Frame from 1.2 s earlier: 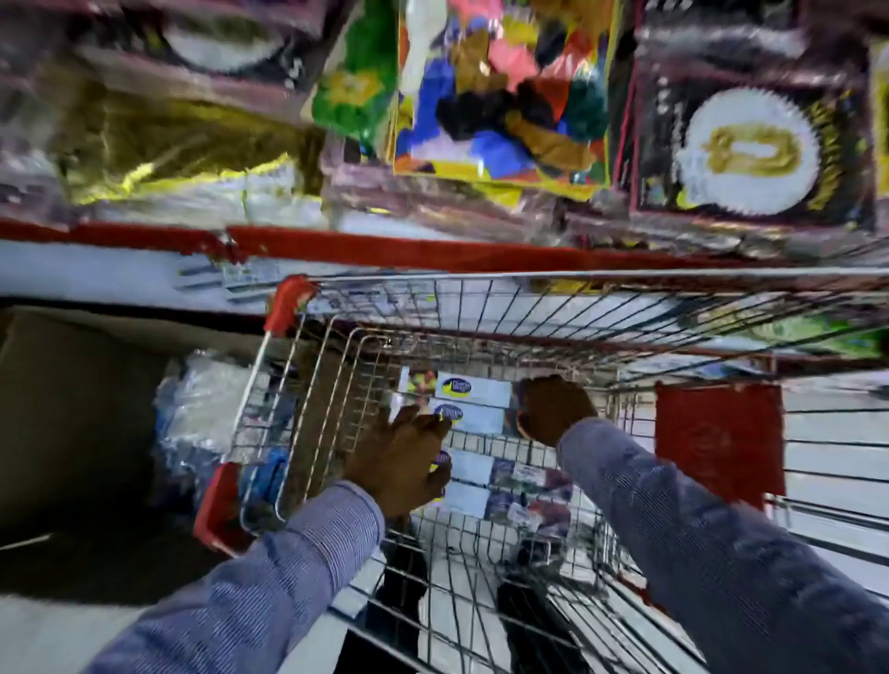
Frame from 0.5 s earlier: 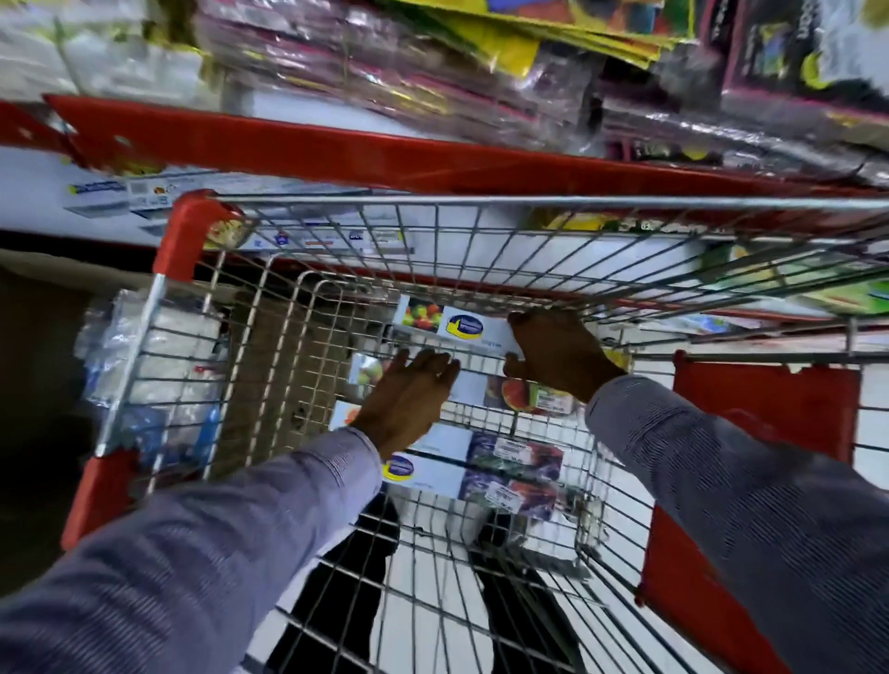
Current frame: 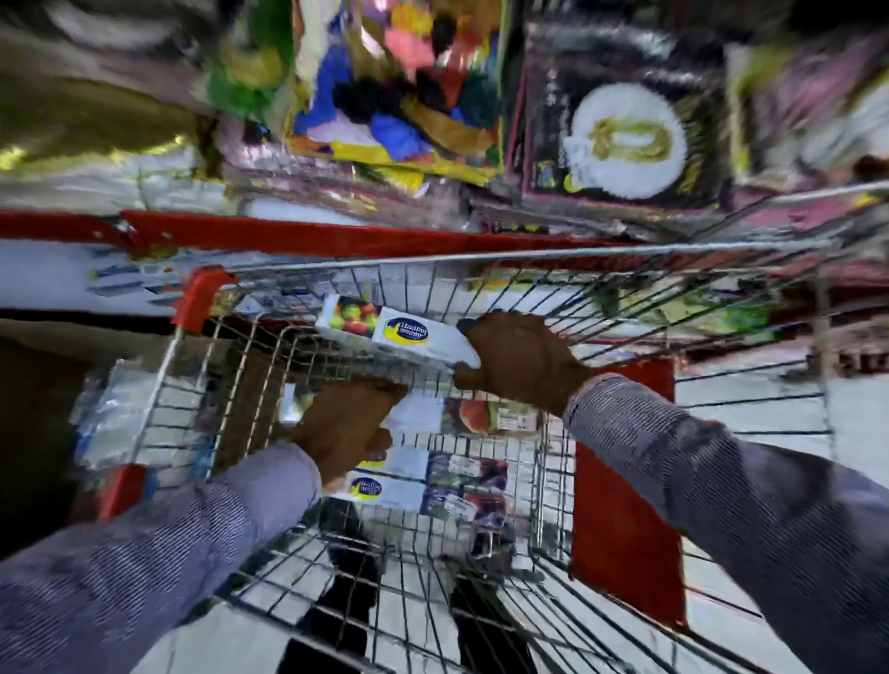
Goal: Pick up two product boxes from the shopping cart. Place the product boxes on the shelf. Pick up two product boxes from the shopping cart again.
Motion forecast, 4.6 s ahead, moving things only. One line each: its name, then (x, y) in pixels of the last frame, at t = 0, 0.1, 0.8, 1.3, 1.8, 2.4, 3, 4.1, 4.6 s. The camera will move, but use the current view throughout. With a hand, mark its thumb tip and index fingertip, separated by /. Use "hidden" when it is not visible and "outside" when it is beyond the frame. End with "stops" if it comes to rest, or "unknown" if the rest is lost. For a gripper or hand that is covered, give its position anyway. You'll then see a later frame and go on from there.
light blue cling film box: (428, 342) (425, 313) hidden hidden hidden hidden hidden hidden hidden
light blue cling film box with purple end: (411, 464) (411, 464) (411, 464) (411, 464) (411, 464) (411, 464) (411, 464) (411, 464) (423, 430)
right hand: (449, 366)/(448, 329) (450, 350)/(458, 310) unknown

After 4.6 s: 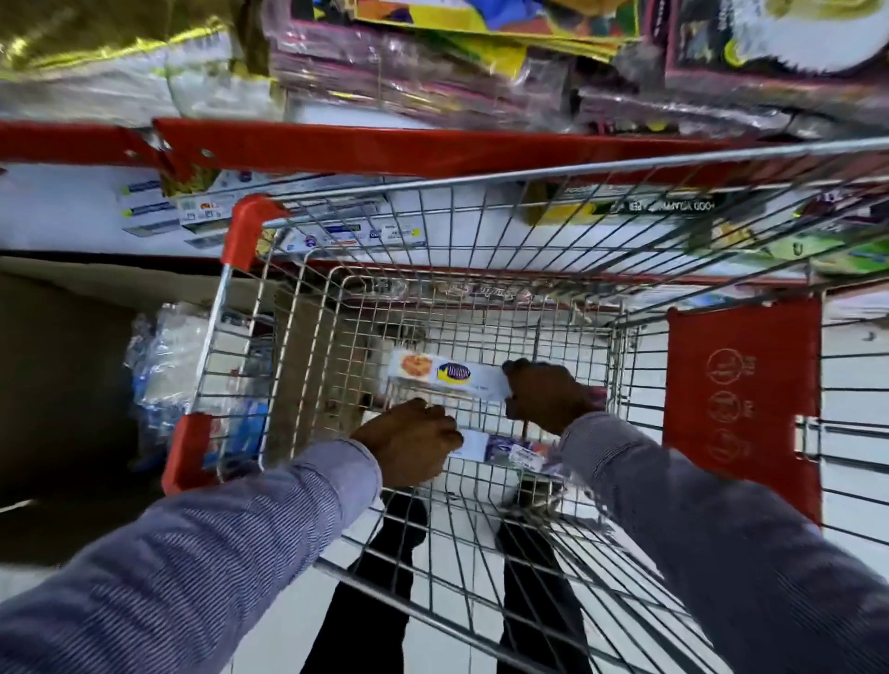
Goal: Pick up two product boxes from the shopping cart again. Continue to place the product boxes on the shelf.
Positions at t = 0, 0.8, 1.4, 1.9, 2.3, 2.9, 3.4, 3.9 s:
light blue cling film box with purple end: (488, 381) outside hidden hidden hidden hidden hidden hidden
light blue cling film box with purple end: (465, 445) (490, 327) hidden hidden hidden hidden hidden hidden
left hand: (442, 453)/(447, 441) (475, 417)/(477, 290) unknown
right hand: (508, 404)/(509, 370) (786, 61)/outside unknown

